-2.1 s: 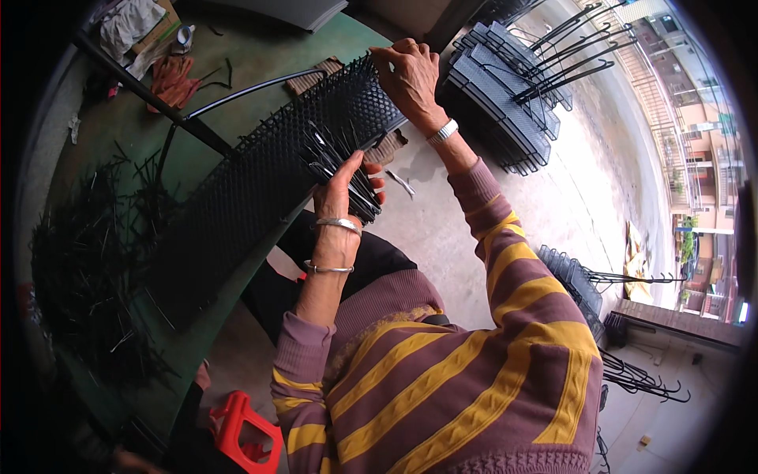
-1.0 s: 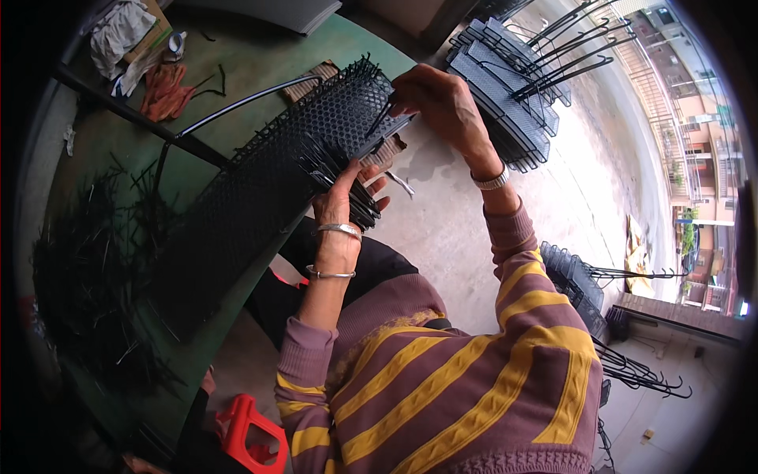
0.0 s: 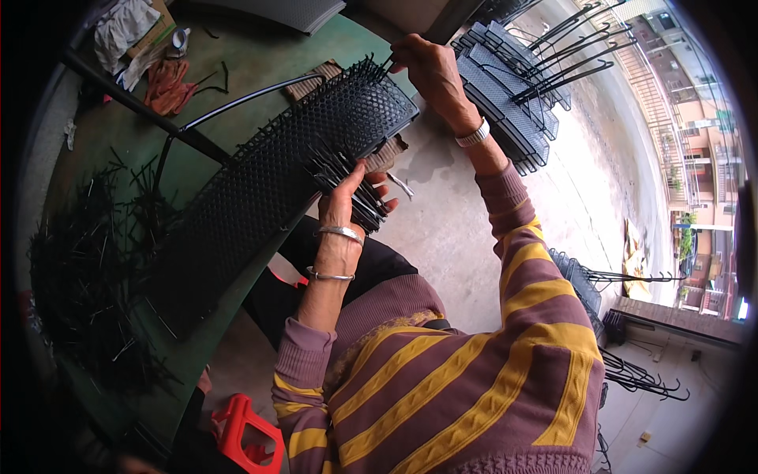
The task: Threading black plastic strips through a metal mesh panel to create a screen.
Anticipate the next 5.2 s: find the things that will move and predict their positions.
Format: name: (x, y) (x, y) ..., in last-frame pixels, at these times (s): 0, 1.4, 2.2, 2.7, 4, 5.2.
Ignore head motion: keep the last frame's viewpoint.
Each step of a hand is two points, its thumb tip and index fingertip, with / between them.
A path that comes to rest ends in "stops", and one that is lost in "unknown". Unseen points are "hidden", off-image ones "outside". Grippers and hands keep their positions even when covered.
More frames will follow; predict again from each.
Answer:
right hand: (403, 57)/(398, 52) (420, 55)/(418, 53) (390, 73)/(397, 65) (366, 151)/(367, 154) (365, 64)/(364, 59) (376, 135)/(373, 135)

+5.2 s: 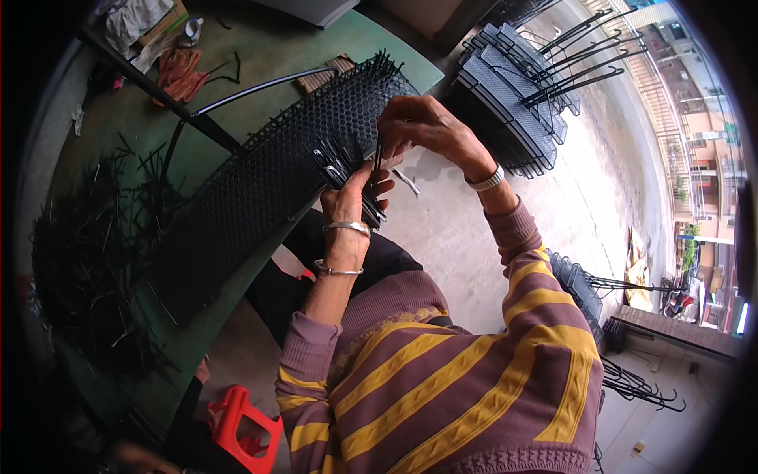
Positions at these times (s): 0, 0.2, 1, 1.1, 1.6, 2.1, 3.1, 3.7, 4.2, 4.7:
black plastic strip: (379, 154) (389, 87) (394, 69) (394, 63) (392, 68) hidden hidden hidden hidden hidden
black plastic strip: hidden hidden hidden hidden hidden hidden (401, 103) (404, 69) (402, 67) hidden
right hand: (387, 129)/(384, 129) (410, 73)/(412, 73) (411, 56)/(412, 57) (410, 53)/(410, 53) (402, 62)/(402, 59) (397, 60)/(395, 56) (424, 73)/(427, 74) (420, 51)/(424, 51) (415, 52)/(415, 53) (396, 84)/(396, 76)

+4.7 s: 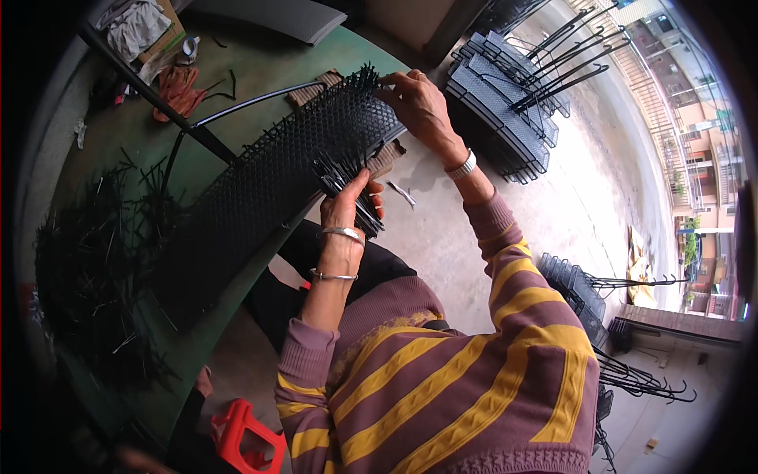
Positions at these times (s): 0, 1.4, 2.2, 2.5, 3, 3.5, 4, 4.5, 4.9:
right hand: (382, 93)/(383, 86) (408, 67)/(405, 65) (399, 71)/(393, 67) (390, 77)/(385, 72) (384, 88)/(385, 81) (407, 96)/(406, 98) (400, 80)/(397, 80) (370, 149)/(369, 152) (425, 73)/(420, 69)

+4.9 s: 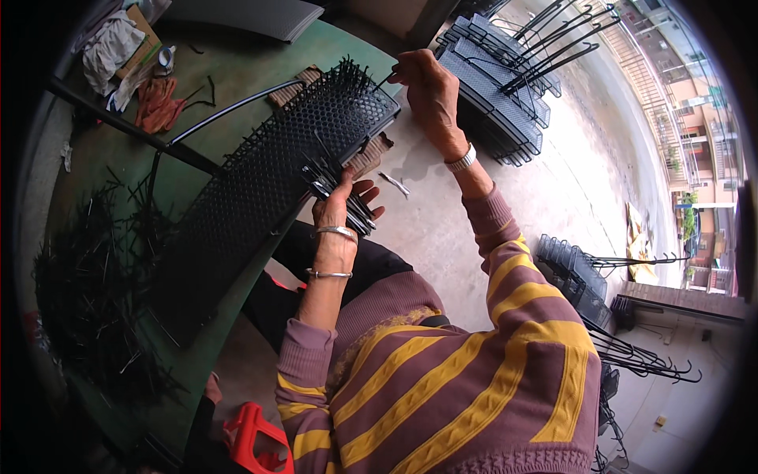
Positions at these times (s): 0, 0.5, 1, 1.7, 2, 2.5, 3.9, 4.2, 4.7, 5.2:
left hand: (349, 169)/(355, 173) (348, 165)/(357, 168) (356, 164)/(365, 164) (363, 169)/(372, 170) (361, 170)/(372, 173) (370, 173)/(382, 179) (356, 166)/(362, 168) (361, 160)/(365, 165) (362, 161)/(367, 163) (355, 162)/(362, 165)
right hand: (407, 63)/(400, 59) (392, 61)/(389, 60) (380, 72)/(376, 65) (361, 129)/(352, 135) (365, 122)/(353, 125) (383, 118)/(377, 123) (378, 69)/(375, 67) (372, 74)/(370, 69) (353, 144)/(350, 137) (392, 105)/(391, 106)

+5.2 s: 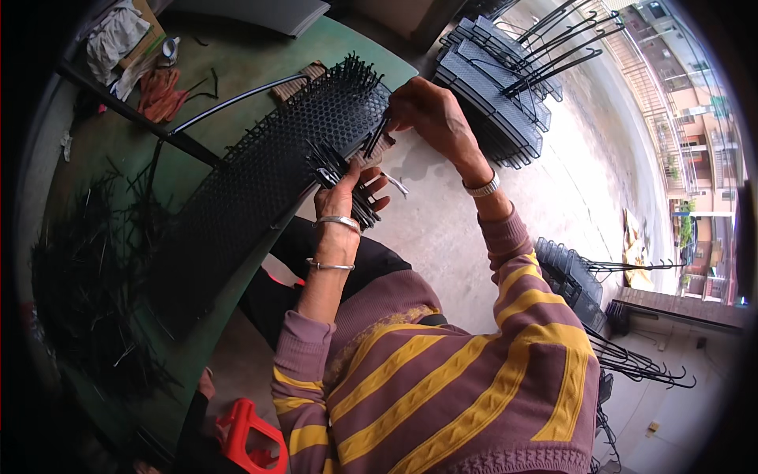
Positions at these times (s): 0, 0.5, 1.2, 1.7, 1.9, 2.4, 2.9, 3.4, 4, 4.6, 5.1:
black plastic strip: (375, 136) (385, 77) (381, 81) hidden hidden hidden hidden hidden hidden hidden hidden
right hand: (396, 102)/(395, 103) (408, 58)/(407, 54) (399, 66)/(394, 64) (391, 78)/(382, 73) (388, 76)/(382, 71) (395, 70)/(390, 69) (390, 73)/(389, 70) (384, 83)/(392, 83) (364, 148)/(367, 147) (408, 90)/(411, 82) (395, 75)/(395, 74)

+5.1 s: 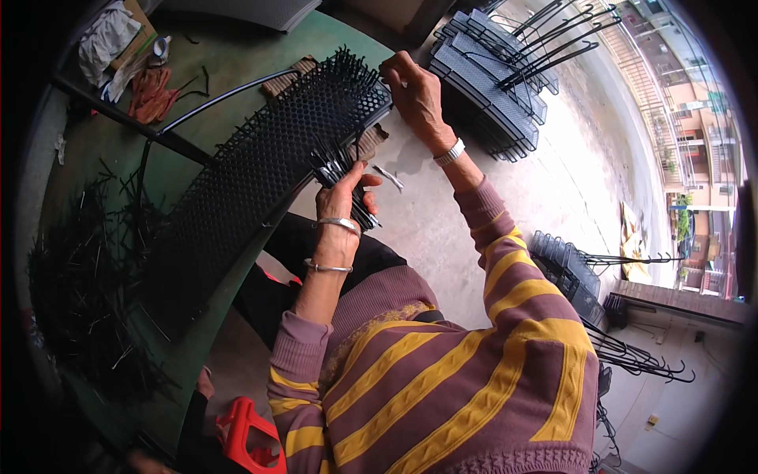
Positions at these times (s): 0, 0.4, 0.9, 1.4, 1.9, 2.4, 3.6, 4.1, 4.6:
black plastic strip: hidden hidden (378, 130) (388, 78) (385, 84) hidden hidden hidden hidden
left hand: (358, 159)/(364, 168) (360, 157)/(365, 169) (357, 154)/(363, 158) (344, 159)/(351, 161) (347, 156)/(353, 163) (348, 155)/(357, 161) (341, 159)/(347, 161) stops
right hand: (388, 69)/(389, 68) (385, 74)/(383, 74) (399, 96)/(398, 99) (412, 61)/(411, 58) (404, 73)/(402, 72) (375, 97)/(381, 107) (351, 47)/(354, 46) (347, 46)/(347, 44) (340, 53)/(344, 50)

